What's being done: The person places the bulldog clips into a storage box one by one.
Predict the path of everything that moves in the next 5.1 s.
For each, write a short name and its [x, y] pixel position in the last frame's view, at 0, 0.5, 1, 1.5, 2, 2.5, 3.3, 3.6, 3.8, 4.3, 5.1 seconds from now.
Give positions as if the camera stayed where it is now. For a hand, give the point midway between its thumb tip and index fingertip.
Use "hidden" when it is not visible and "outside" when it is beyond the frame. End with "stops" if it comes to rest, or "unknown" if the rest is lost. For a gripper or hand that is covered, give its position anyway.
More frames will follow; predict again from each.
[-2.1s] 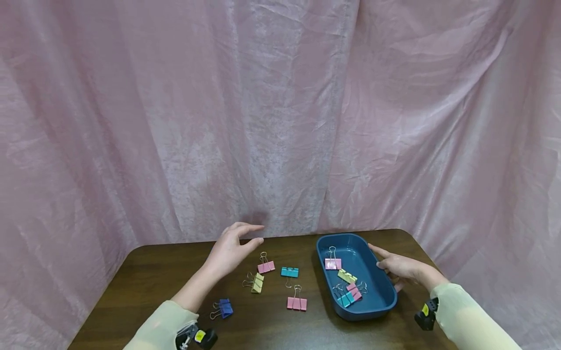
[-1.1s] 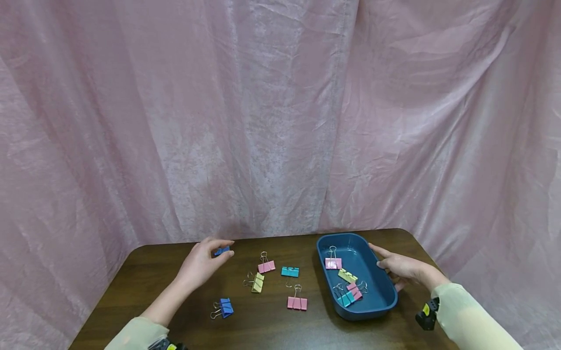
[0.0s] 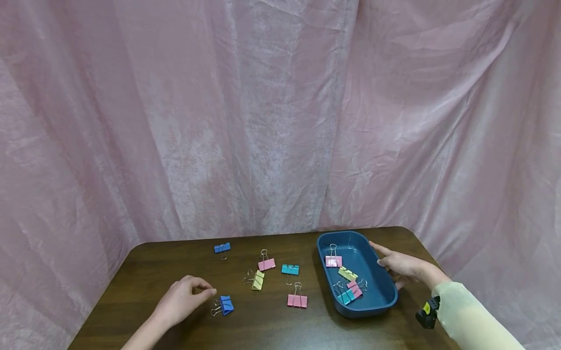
blue bulldog clip: [226, 305] [226, 305] [226, 305] [226, 306] [224, 311] [224, 311] [221, 313] [220, 314] [219, 310] [218, 296] [227, 284]
left hand: [214, 290] [213, 302] [212, 301] [213, 300] [211, 300] [212, 302] [210, 303] [210, 301] [209, 298] [209, 286] [217, 271]

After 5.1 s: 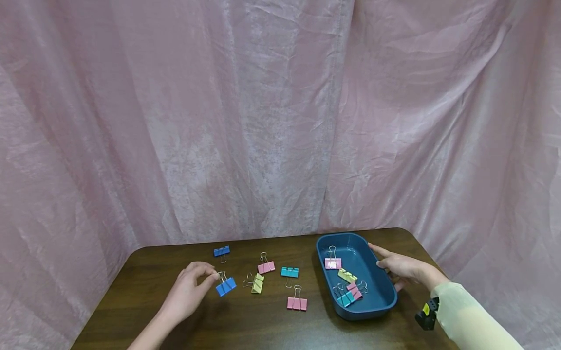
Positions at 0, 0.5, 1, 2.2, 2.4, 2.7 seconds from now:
blue bulldog clip: [226, 287] [239, 277] [250, 271] [272, 261] [277, 259] [286, 257]
left hand: [217, 274] [230, 266] [242, 260] [264, 250] [269, 249] [279, 246]

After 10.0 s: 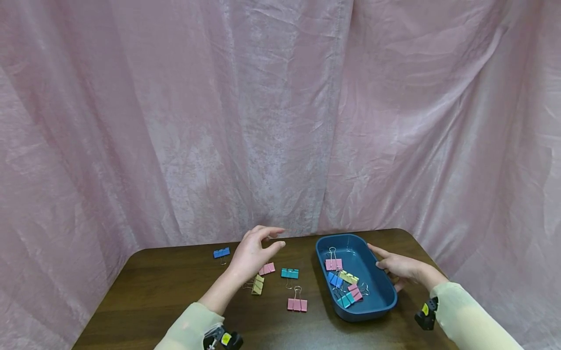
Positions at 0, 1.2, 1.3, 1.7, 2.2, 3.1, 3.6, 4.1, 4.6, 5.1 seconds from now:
left hand: [282, 236] [252, 243] [250, 243] [244, 245] [239, 252] [241, 271] [244, 276] stops

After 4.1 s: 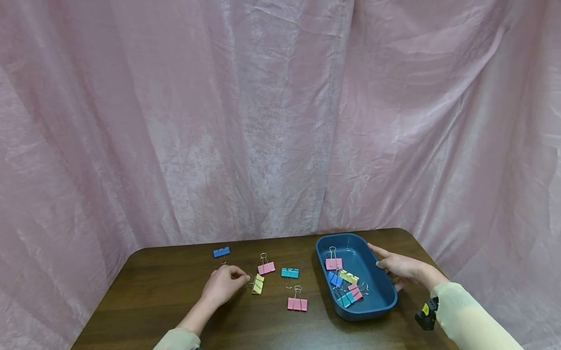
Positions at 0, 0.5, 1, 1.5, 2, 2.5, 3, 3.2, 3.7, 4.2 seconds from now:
yellow bulldog clip: [258, 284] [258, 284] [258, 284] [258, 284] [256, 285] [254, 286] [252, 283] [253, 280] [254, 275] [255, 270]
left hand: [246, 277] [247, 274] [247, 275] [247, 277] [244, 278] [242, 275] [243, 271] [243, 269] [245, 263] [245, 259]

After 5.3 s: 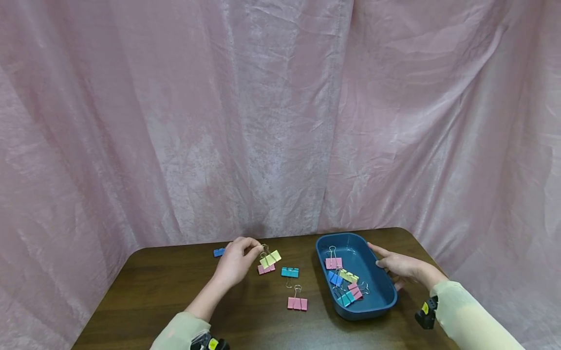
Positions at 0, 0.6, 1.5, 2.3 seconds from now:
yellow bulldog clip: [270, 259] [279, 257] [293, 256] [311, 254]
left hand: [260, 248] [269, 246] [283, 244] [300, 241]

